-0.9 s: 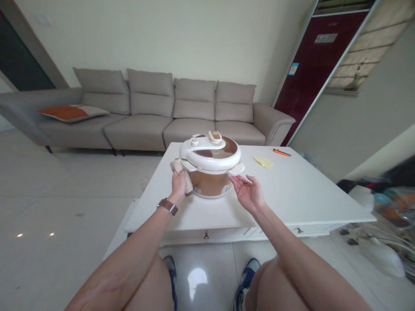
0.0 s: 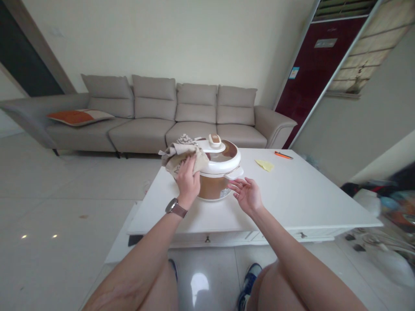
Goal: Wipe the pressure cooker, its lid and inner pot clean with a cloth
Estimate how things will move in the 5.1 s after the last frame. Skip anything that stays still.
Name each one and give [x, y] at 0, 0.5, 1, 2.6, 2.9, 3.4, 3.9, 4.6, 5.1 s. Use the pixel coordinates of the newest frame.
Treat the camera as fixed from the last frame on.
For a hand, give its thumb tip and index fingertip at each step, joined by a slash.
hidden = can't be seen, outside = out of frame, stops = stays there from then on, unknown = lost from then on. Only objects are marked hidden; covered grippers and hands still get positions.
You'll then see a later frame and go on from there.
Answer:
beige patterned cloth: [185, 155] [203, 161] [200, 163] [186, 181] [198, 186] [210, 188] [210, 192] [211, 198] [226, 220]
left hand: [196, 171]/[196, 155] [221, 181]/[230, 168] [217, 180]/[224, 167] [198, 188]/[198, 183] [210, 201]/[212, 187] [215, 206]/[226, 201] unknown

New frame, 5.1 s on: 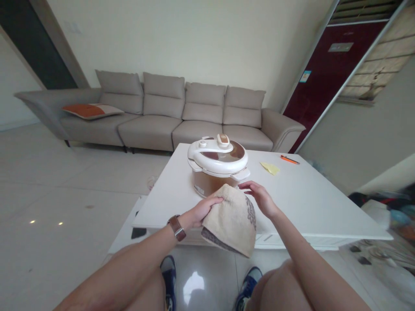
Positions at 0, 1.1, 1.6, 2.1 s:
beige patterned cloth: [230, 219] [257, 211] [264, 210] [264, 210]
left hand: [224, 201]/[231, 194] [231, 199]/[233, 199] [195, 172]/[198, 179] [197, 166]/[198, 175]
right hand: [249, 185]/[242, 188] [269, 197]/[268, 196] [277, 181]/[277, 182] [212, 138]/[221, 139]

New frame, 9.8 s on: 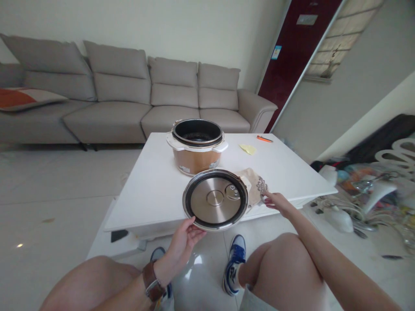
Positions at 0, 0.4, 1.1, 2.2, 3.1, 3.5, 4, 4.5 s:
beige patterned cloth: [255, 187] [255, 185] [254, 183] [260, 187] [262, 186] [261, 183] [250, 178] [226, 189]
left hand: [196, 218]/[199, 220] [199, 218]/[200, 220] [198, 217]/[199, 219] [200, 218]/[200, 219] [200, 217]/[200, 218] [201, 218]/[198, 220] [203, 214]/[199, 219] [208, 211]/[205, 214]
right hand: [261, 193]/[264, 196] [256, 188]/[260, 187] [248, 190]/[247, 187] [276, 175]/[277, 171] [251, 189]/[252, 179] [263, 176]/[262, 179] [253, 179]/[248, 174] [231, 200]/[225, 190]

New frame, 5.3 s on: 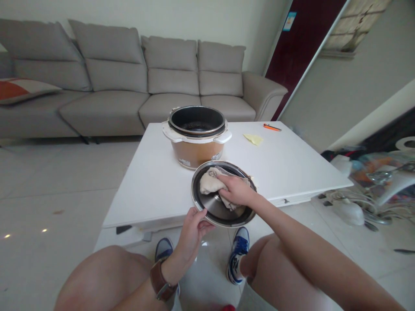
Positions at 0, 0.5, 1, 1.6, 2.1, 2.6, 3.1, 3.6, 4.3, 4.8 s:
beige patterned cloth: [216, 184] [219, 174] [207, 196] [199, 203] [227, 191] [227, 214] [222, 225] [281, 170] [253, 181] [260, 184]
left hand: [209, 209]/[206, 211] [207, 212]/[204, 211] [202, 214]/[201, 212] [199, 210]/[198, 208] [199, 209]/[199, 213] stops
right hand: [221, 192]/[213, 183] [226, 185]/[218, 172] [216, 202]/[206, 193] [203, 204]/[201, 204] [232, 194]/[226, 191] [245, 217]/[241, 219] [243, 225]/[239, 226] [293, 169]/[293, 173] [258, 184]/[252, 177] [262, 188]/[253, 178]

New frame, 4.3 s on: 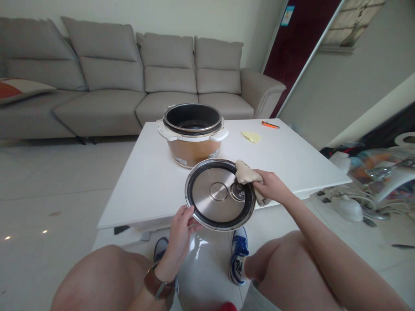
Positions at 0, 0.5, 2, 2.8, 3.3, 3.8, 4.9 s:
beige patterned cloth: [250, 178] [257, 181] [215, 190] [254, 162] [217, 168] [200, 179] [215, 191]
right hand: [255, 182]/[249, 174] [259, 186]/[249, 175] [226, 199]/[208, 191] [264, 156]/[262, 151] [220, 177]/[213, 171] [208, 185]/[198, 179] [223, 190]/[215, 191]

